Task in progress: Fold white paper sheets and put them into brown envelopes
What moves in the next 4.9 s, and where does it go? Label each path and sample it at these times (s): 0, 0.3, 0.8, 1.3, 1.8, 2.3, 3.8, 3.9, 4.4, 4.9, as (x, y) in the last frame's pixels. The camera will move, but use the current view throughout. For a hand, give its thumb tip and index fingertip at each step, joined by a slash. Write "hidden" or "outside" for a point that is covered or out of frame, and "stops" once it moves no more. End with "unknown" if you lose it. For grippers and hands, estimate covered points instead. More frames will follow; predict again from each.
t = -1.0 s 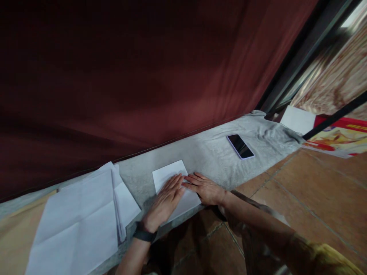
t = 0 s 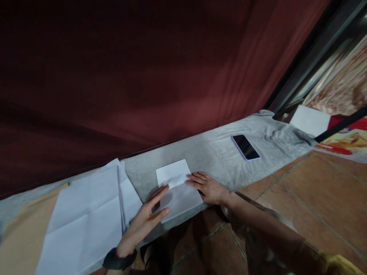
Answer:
folded white paper sheet: (178, 187) (178, 187) (177, 186) (177, 184) (175, 178) (175, 180) (174, 177) stops
left hand: (169, 207)/(169, 187) (163, 225)/(167, 194) (156, 206)/(168, 194) (157, 205)/(167, 196) (163, 195)/(166, 194) (163, 196)/(164, 199) (163, 189)/(162, 199) stops
right hand: (198, 194)/(186, 184) (199, 192)/(187, 183) (197, 190)/(187, 185) (196, 186)/(188, 183) (192, 182)/(190, 180) (192, 183)/(191, 181) (192, 179)/(192, 180) stops

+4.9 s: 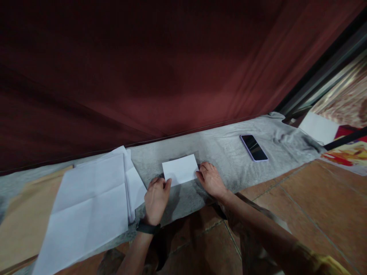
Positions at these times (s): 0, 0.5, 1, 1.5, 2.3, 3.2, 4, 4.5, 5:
left hand: (169, 181)/(167, 188) (169, 180)/(166, 188) (169, 180)/(166, 187) (169, 181)/(166, 186) (178, 191)/(178, 180) (188, 200)/(173, 183) (186, 198)/(180, 184) (187, 201)/(176, 184) (185, 201)/(173, 186)
right hand: (197, 173)/(198, 173) (197, 173)/(198, 173) (197, 173)/(197, 170) (182, 190)/(178, 177) (183, 195)/(178, 180) (192, 186)/(193, 168) (179, 182)/(176, 170) (184, 172)/(183, 160) (191, 168)/(192, 156)

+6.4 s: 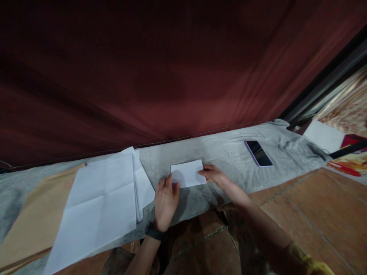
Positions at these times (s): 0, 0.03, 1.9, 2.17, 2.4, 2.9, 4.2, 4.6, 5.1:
folded white paper sheet: (188, 174) (189, 173) (184, 183) (184, 182) (186, 178) (191, 167) (187, 169) (189, 165) (190, 170)
brown envelope: (43, 214) (43, 214) hidden hidden hidden (43, 211) (136, 191) (142, 198) (144, 198)
right hand: (199, 172)/(198, 170) (199, 172)/(198, 171) (195, 185)/(192, 183) (195, 184)/(192, 182) (196, 183)/(192, 178) (198, 175)/(196, 171) (195, 178)/(193, 172) (194, 176)/(192, 170) (190, 181)/(191, 179)

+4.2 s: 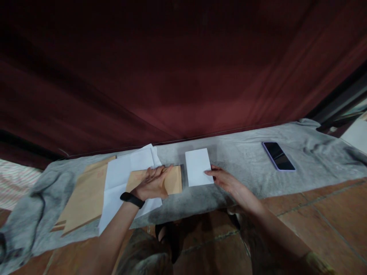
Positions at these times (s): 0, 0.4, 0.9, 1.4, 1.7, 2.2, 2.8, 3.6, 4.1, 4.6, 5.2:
brown envelope: (154, 183) (158, 189) (160, 189) (160, 189) (162, 190) (164, 189) stops
left hand: (165, 197)/(171, 167) (175, 198)/(173, 171) (176, 197)/(174, 171) (177, 196)/(174, 171) (180, 197)/(176, 171) (183, 198)/(179, 170) stops
right hand: (206, 175)/(205, 170) (206, 173)/(204, 168) (202, 178)/(203, 176) (203, 177)/(203, 175) (201, 177)/(202, 177) (199, 176)/(201, 176) (199, 174)/(201, 174) (198, 181)/(201, 182) (206, 178)/(205, 179) unknown

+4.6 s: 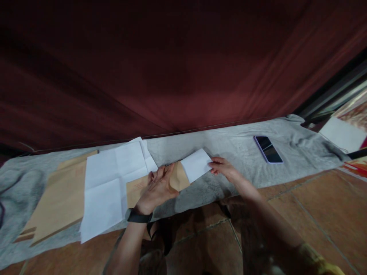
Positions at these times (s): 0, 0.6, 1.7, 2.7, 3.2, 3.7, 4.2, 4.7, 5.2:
brown envelope: (157, 184) (158, 184) (159, 184) (163, 182) stops
left hand: (175, 193)/(173, 165) (176, 191)/(175, 164) (178, 191)/(176, 164) (180, 190)/(180, 163) (180, 190)/(180, 163) (180, 190)/(180, 163) (180, 190)/(181, 165) (179, 190)/(188, 174) (181, 191)/(190, 175)

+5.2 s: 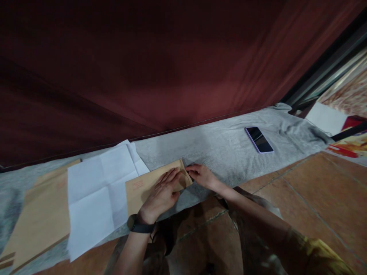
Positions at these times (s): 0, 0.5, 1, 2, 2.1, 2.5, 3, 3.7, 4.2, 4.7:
brown envelope: (157, 186) (155, 186) (155, 186) (148, 194) (144, 196) (131, 209) (166, 159) (183, 155) (181, 157) (182, 151)
left hand: (175, 192)/(183, 174) (175, 188)/(182, 172) (179, 174)/(182, 165) (177, 163)/(178, 164) (177, 163)/(177, 164) (192, 180)/(200, 186) (199, 182)/(203, 183) (183, 183)/(189, 179) (182, 174)/(181, 174) (193, 178)/(190, 176)
right hand: (190, 173)/(182, 172) (188, 179)/(182, 177) (188, 180)/(184, 179) (185, 180)/(183, 179) (183, 181)/(182, 183) (189, 178)/(191, 183) (204, 155)/(198, 155) (202, 164)/(203, 159) stops

